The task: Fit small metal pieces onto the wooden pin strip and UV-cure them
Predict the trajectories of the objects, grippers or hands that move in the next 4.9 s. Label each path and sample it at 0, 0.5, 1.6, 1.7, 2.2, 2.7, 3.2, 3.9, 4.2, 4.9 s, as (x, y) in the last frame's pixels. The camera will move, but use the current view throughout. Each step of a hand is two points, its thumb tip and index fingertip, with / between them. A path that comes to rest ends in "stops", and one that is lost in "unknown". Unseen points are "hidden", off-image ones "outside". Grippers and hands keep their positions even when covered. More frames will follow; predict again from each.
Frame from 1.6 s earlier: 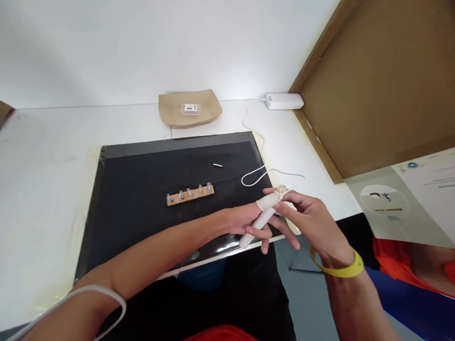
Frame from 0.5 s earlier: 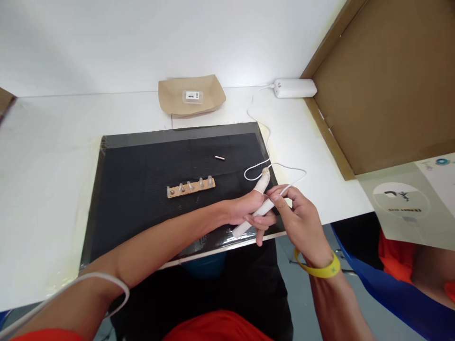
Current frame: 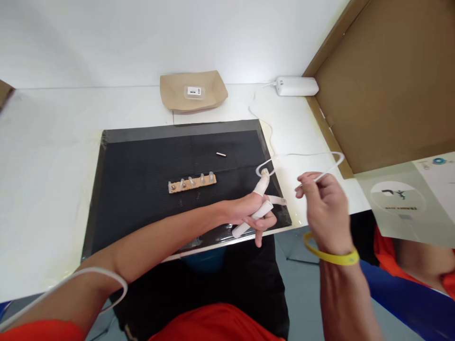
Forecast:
white power cable: (277, 156) (283, 159) (276, 160) (276, 160) (276, 160) (281, 162) (285, 164) (282, 164) (282, 163) (283, 160)
left hand: (283, 194)/(264, 220) (279, 175)/(301, 219) (289, 191)/(283, 220) (289, 191)/(287, 220) (287, 192)/(283, 213) (292, 197)/(287, 214) (291, 197)/(308, 218) (288, 213)/(302, 229) (301, 197)/(316, 210) (289, 187)/(302, 202)
right hand: (294, 179)/(291, 187) (272, 193)/(269, 204) (264, 194)/(272, 215) (264, 194)/(273, 215) (263, 192)/(273, 208) unknown

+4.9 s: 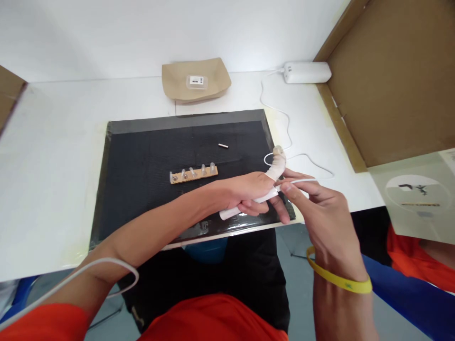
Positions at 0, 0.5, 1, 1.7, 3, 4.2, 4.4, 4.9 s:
white UV pen lamp: (249, 203) (251, 203) (262, 202) (256, 197) (234, 147) (217, 158) (216, 144) (248, 121)
white power cable: (287, 148) (291, 147) (289, 153) (260, 163) (240, 125) (218, 126) (230, 126) (264, 125)
clear nail tip on metal peg: (173, 176) (173, 176) (173, 176) (173, 176) (176, 179) (161, 177) (145, 171) (164, 134)
left hand: (293, 178)/(306, 194) (288, 183)/(294, 196) (290, 189)/(300, 193) (217, 142)/(238, 137) (179, 185)/(178, 182) (165, 179)/(165, 179) (155, 173)/(153, 175) (170, 136)/(171, 135)
right hand: (281, 183)/(278, 184) (287, 185)/(278, 186) (284, 194)/(294, 184) (228, 191)/(242, 181) (217, 164)/(221, 152) (202, 176)/(196, 163) (210, 155)/(212, 138) (235, 125)/(248, 117)

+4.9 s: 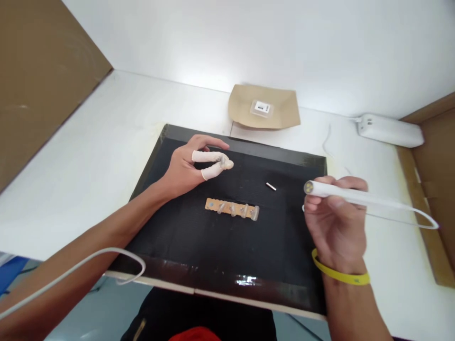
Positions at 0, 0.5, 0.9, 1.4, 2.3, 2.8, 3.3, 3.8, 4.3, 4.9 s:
white UV pen lamp: (345, 195) (340, 197) (331, 195) (326, 196) (306, 213) (286, 251) (280, 319) (286, 292) outside (295, 331)
white power cable: (377, 217) (391, 212) (380, 211) (375, 209) (335, 209) (314, 218) (289, 244) (280, 253) outside (291, 282)
clear nail tip on metal peg: (224, 162) (225, 165) (228, 170) (228, 174) (239, 190) (241, 186) (221, 209) (191, 295) outside (207, 294)
left hand: (229, 166)/(229, 163) (228, 167)/(231, 166) (229, 172)/(233, 171) (230, 176)/(234, 176) (242, 189)/(239, 189) (246, 190)/(242, 187) (221, 207)/(222, 204) (189, 304)/(199, 297) outside (204, 306)/(205, 285)
right hand: (324, 193)/(342, 187) (308, 194)/(322, 187) (301, 195)/(314, 186) (294, 196)/(307, 189) (272, 210)/(279, 200) (253, 228)/(261, 223) (244, 286)/(252, 288) (254, 303)/(260, 281) outside (254, 334)/(266, 304)

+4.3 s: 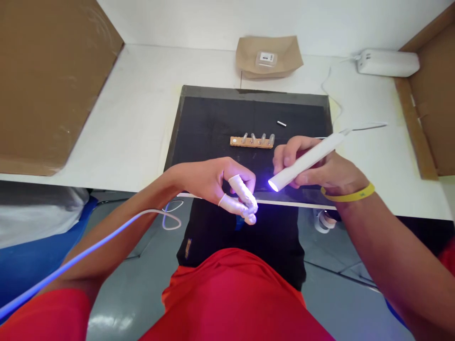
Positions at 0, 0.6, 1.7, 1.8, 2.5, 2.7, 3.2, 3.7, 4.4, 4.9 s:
white UV pen lamp: (307, 160) (309, 166) (271, 178) (269, 180) (271, 180) (274, 180) (273, 181) (272, 179) (262, 179) (252, 179)
white power cable: (336, 118) (304, 137) (295, 151) (294, 150) (289, 150) (287, 149) (286, 147) (289, 147) (288, 151) (282, 152)
clear nail tip on metal peg: (249, 214) (244, 177) (229, 155) (229, 155) (226, 162) (224, 169) (224, 170) (227, 162) (228, 156) (226, 155)
left hand: (246, 217)/(254, 218) (244, 182)/(241, 175) (230, 157)/(231, 155) (230, 156)/(230, 155) (229, 168)/(227, 165) (225, 172)/(226, 171) (226, 173)/(226, 171) (230, 166)/(228, 163) (230, 157)/(228, 156) (228, 155)/(227, 156)
right hand: (296, 185)/(290, 168) (282, 178)/(288, 164) (253, 174)/(256, 168) (251, 176)/(254, 170) (250, 179)/(255, 172) (252, 181)/(259, 173) (250, 183)/(257, 174) (252, 179)/(258, 172) (244, 175)/(248, 168) (234, 174)/(238, 166)

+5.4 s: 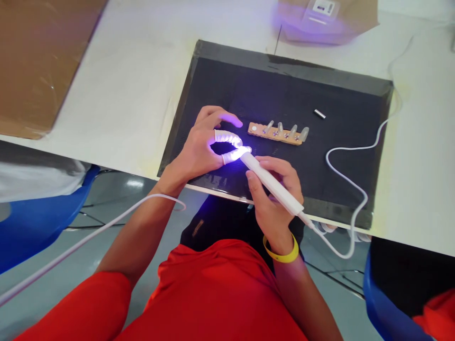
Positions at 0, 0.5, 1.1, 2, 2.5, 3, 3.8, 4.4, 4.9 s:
white UV pen lamp: (272, 184) (280, 185) (285, 187) (308, 189) (319, 191) (316, 191) (336, 192) (320, 192) (322, 196)
white power cable: (327, 157) (331, 156) (328, 155) (326, 147) (327, 142) (325, 142) (339, 144) (337, 150) (339, 152)
clear nail tip on metal peg: (240, 146) (242, 149) (241, 149) (239, 169) (235, 171) (238, 171) (279, 137) (281, 147) (279, 143)
left hand: (245, 147)/(240, 146) (245, 150)/(241, 148) (242, 148)/(242, 148) (241, 177)/(244, 175) (232, 187)/(238, 180) (235, 179)/(237, 177) (279, 151)/(280, 145) (284, 150)/(286, 148) (283, 146)/(283, 144)
right hand: (250, 174)/(257, 166) (257, 176)/(265, 169) (260, 177)/(269, 169) (269, 184)/(285, 174) (281, 196)/(300, 179) (276, 195)/(295, 179) (287, 180)/(313, 168) (283, 178)/(306, 169) (285, 181)/(309, 172)

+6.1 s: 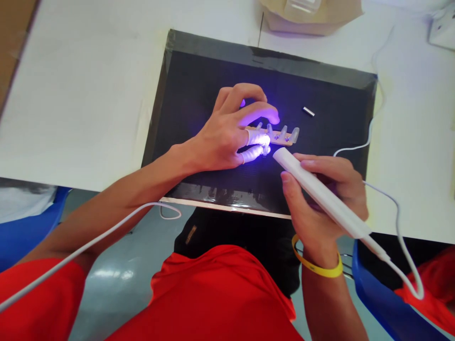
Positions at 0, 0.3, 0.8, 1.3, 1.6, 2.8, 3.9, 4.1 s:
white UV pen lamp: (321, 193) (314, 195) (315, 199) (348, 197) (342, 192) (301, 188) (344, 192) (345, 186)
white power cable: (338, 152) (335, 155) (337, 159) (329, 149) (329, 148) (334, 150) (328, 143) (327, 142)
clear nail tip on metal peg: (266, 147) (266, 146) (267, 145) (263, 159) (263, 161) (257, 146) (251, 148) (250, 150)
left hand: (267, 141)/(274, 137) (269, 142)/(271, 139) (271, 141)/(271, 144) (258, 156)/(265, 161) (258, 161)/(264, 158) (255, 145)/(268, 143) (253, 149)/(252, 152) (255, 154)/(247, 155)
right hand: (279, 175)/(296, 166) (278, 177)/(290, 168) (280, 180)/(293, 173) (288, 188)/(319, 173) (287, 184)/(312, 170) (268, 173)/(272, 164) (289, 181)/(313, 169) (290, 176)/(314, 167)

